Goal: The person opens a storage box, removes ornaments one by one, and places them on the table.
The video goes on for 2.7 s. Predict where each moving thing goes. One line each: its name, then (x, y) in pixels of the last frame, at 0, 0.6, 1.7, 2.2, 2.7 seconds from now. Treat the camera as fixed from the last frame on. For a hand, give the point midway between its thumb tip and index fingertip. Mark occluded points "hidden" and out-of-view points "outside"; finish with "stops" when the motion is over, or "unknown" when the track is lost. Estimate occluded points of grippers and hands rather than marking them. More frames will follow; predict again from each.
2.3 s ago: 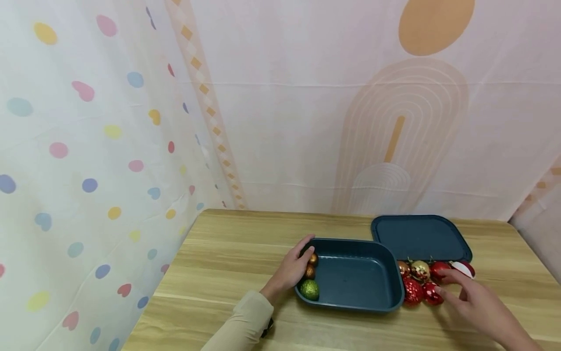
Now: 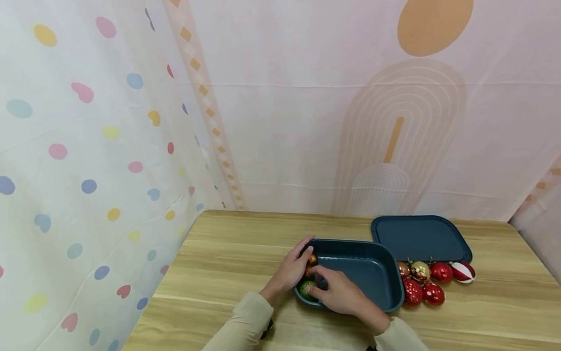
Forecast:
green glitter ball ornament: (308, 289) (308, 289) (311, 286) (321, 280) (344, 275)
right hand: (291, 278) (291, 285) (295, 282) (305, 275) (328, 269)

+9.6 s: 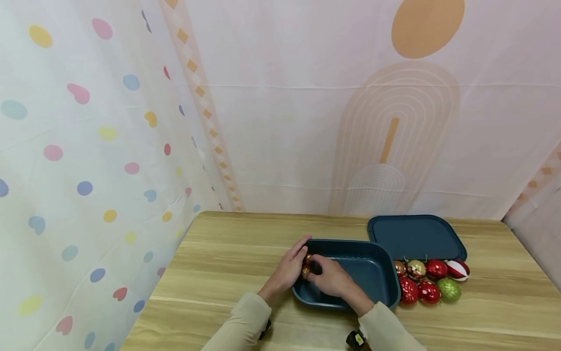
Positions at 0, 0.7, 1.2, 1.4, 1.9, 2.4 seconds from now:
small copper ball ornament: (306, 273) (306, 274) (306, 274) (307, 274) (316, 274) (330, 270)
right hand: (291, 268) (289, 273) (289, 274) (290, 274) (298, 271) (314, 267)

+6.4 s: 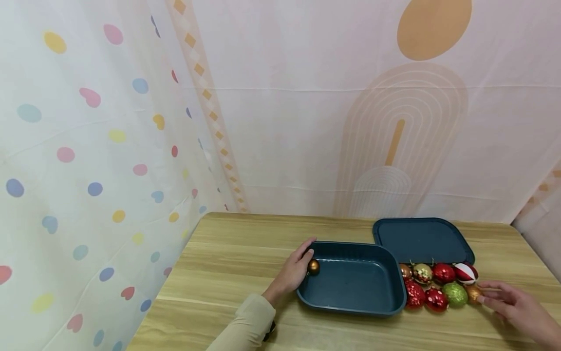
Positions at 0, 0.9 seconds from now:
right hand: (462, 288) (435, 264)

